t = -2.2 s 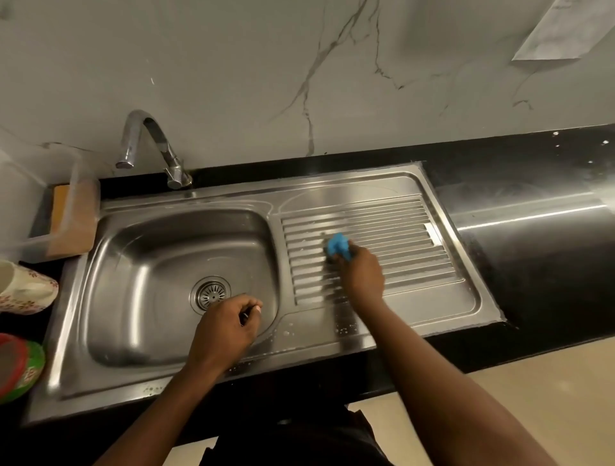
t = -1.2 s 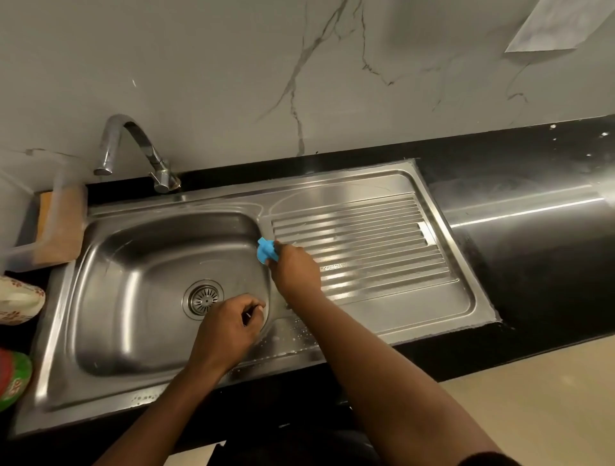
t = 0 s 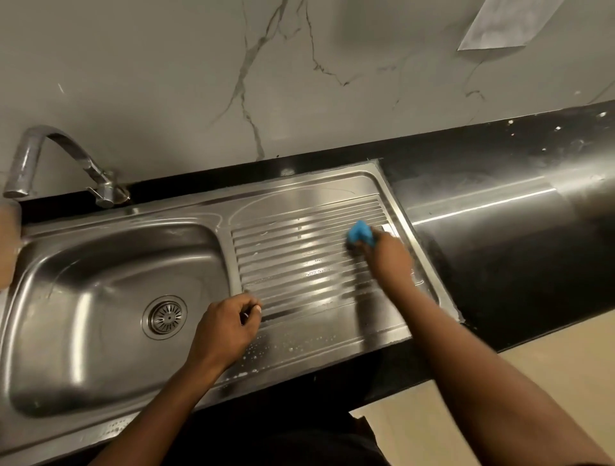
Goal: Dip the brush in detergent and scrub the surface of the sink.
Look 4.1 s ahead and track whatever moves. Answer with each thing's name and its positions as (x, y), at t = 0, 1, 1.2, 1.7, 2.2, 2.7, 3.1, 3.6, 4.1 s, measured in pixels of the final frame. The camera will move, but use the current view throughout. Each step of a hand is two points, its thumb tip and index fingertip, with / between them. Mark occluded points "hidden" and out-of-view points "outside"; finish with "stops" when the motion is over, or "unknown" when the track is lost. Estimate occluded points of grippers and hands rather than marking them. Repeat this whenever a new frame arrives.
blue dish brush: (362, 234) (374, 241) (319, 253) (203, 284) outside outside outside outside (286, 215)
left hand: (260, 309)/(263, 314) (223, 320)/(229, 320) (212, 324)/(219, 324) (160, 342)/(165, 338) (28, 405)/(48, 395) outside outside (34, 381)/(49, 374) (186, 287)/(193, 287)
right hand: (358, 242)/(365, 237) (372, 249)/(377, 245) (317, 262)/(325, 252) (196, 292)/(209, 283) outside outside outside outside/(8, 321) (280, 217)/(292, 213)

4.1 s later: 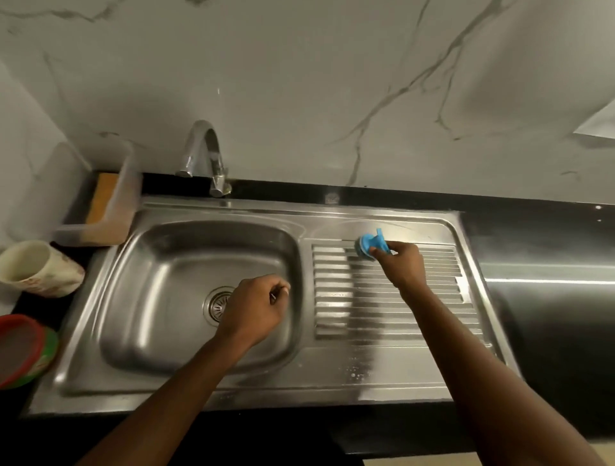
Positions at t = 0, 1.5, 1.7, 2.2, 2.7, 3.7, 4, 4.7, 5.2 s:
blue dish brush: (375, 245) (334, 251) (315, 262) (343, 258) (438, 272) (437, 269) (364, 265) (361, 250) (457, 250)
left hand: (285, 289)/(290, 291) (289, 300)/(294, 301) (288, 295)/(292, 297) (288, 299)/(292, 301) (313, 298)/(317, 301) (349, 296)/(354, 299) (358, 292)/(362, 293) (354, 289)/(358, 291) (352, 288)/(357, 291)
right hand: (372, 246)/(379, 244) (332, 255)/(336, 251) (322, 270)/(325, 251) (342, 264)/(347, 260) (435, 277)/(440, 271) (440, 273)/(439, 266) (366, 268)/(373, 252) (362, 256)/(368, 240) (456, 257)/(461, 253)

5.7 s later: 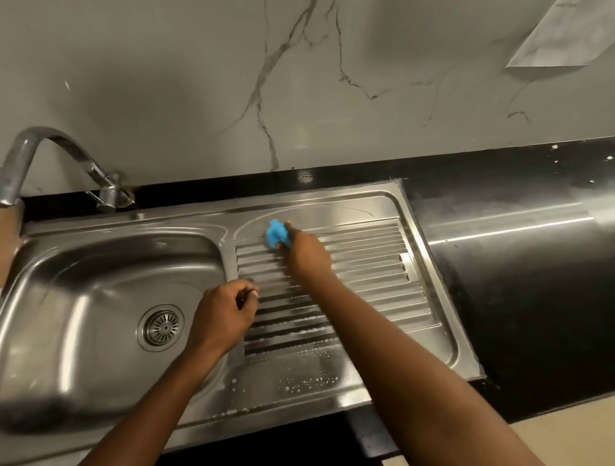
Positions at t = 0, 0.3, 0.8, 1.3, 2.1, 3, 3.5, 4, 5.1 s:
blue dish brush: (279, 234) (385, 219) (252, 238) (304, 228) (388, 220) (397, 226) (341, 270) (401, 220) (294, 224)
left hand: (255, 292)/(261, 294) (255, 291)/(261, 294) (242, 293)/(247, 292) (246, 292)/(252, 293) (242, 296)/(247, 295) (274, 294)/(279, 295) (284, 293)/(290, 297) (293, 285)/(299, 286) (280, 288)/(285, 284)
right hand: (282, 242)/(287, 221) (385, 229)/(395, 220) (262, 245)/(262, 216) (311, 235)/(314, 212) (390, 229)/(397, 213) (395, 234)/(405, 224) (343, 277)/(350, 251) (401, 228)/(412, 209) (297, 231)/(303, 211)

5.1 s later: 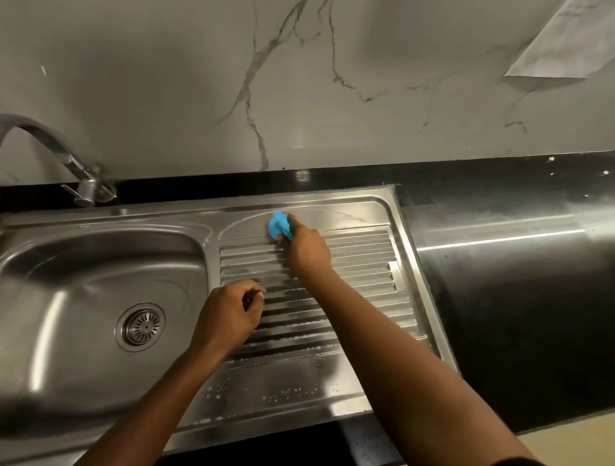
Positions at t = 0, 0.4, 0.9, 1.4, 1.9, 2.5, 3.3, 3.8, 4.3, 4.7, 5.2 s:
blue dish brush: (281, 227) (383, 219) (217, 233) (154, 257) outside outside (63, 268) (239, 224) (274, 211) (220, 222) (195, 215)
left hand: (262, 294)/(267, 290) (254, 296)/(259, 296) (186, 320)/(192, 319) (68, 363)/(74, 358) outside outside (45, 378)/(56, 380) (142, 330)/(148, 335) (139, 326)/(147, 322) (160, 319)/(166, 319) (164, 319)/(172, 317)
right hand: (284, 235)/(291, 214) (382, 227)/(391, 216) (223, 245)/(232, 217) (146, 266)/(163, 259) outside outside (59, 261)/(72, 262) (232, 227)/(246, 214) (274, 219)/(286, 207) (221, 230)/(231, 216) (195, 223)/(210, 214)

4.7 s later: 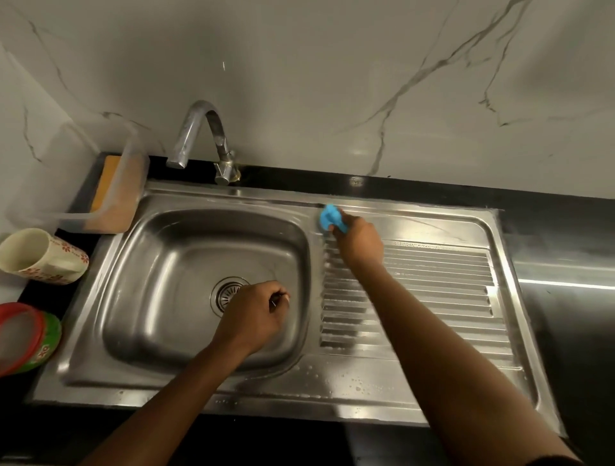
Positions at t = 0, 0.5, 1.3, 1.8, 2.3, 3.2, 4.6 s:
blue dish brush: (332, 218) (313, 208) (382, 214) (486, 224) (488, 234) (484, 242) (326, 210)
left hand: (288, 296)/(290, 297) (289, 296)/(294, 296) (351, 286)/(353, 286) (366, 286)/(367, 286) (371, 288)/(372, 289) (366, 291)/(369, 291) (217, 293)/(223, 293)
right hand: (334, 225)/(342, 214) (313, 215)/(324, 209) (382, 220)/(388, 217) (482, 232)/(492, 232) (488, 240)/(497, 235) (481, 248)/(490, 244) (328, 217)/(334, 216)

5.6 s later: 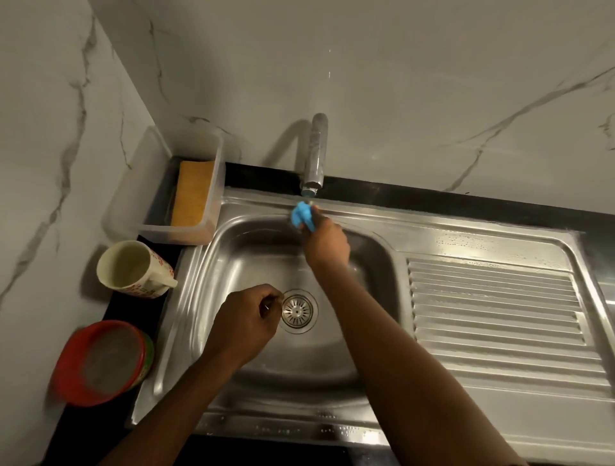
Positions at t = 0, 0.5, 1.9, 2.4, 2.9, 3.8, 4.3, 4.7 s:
blue dish brush: (304, 216) (335, 221) (257, 209) (242, 206) (215, 248) (247, 205) (215, 262) (208, 285)
clear plastic container with orange cloth: (173, 188) (173, 188) (173, 188) (187, 186) (181, 180) (183, 184) (188, 186) (189, 185)
left hand: (280, 301)/(283, 298) (268, 293)/(273, 291) (228, 265)/(230, 256) (196, 233)/(192, 232) (178, 218)/(177, 218) (184, 222)/(179, 223) (190, 230)/(186, 234) (191, 236)/(183, 207)
right hand: (308, 226)/(317, 204) (342, 233)/(352, 209) (261, 215)/(269, 193) (244, 210)/(254, 192) (219, 256)/(227, 230) (252, 210)/(258, 188) (215, 270)/(227, 247) (206, 291)/(219, 266)

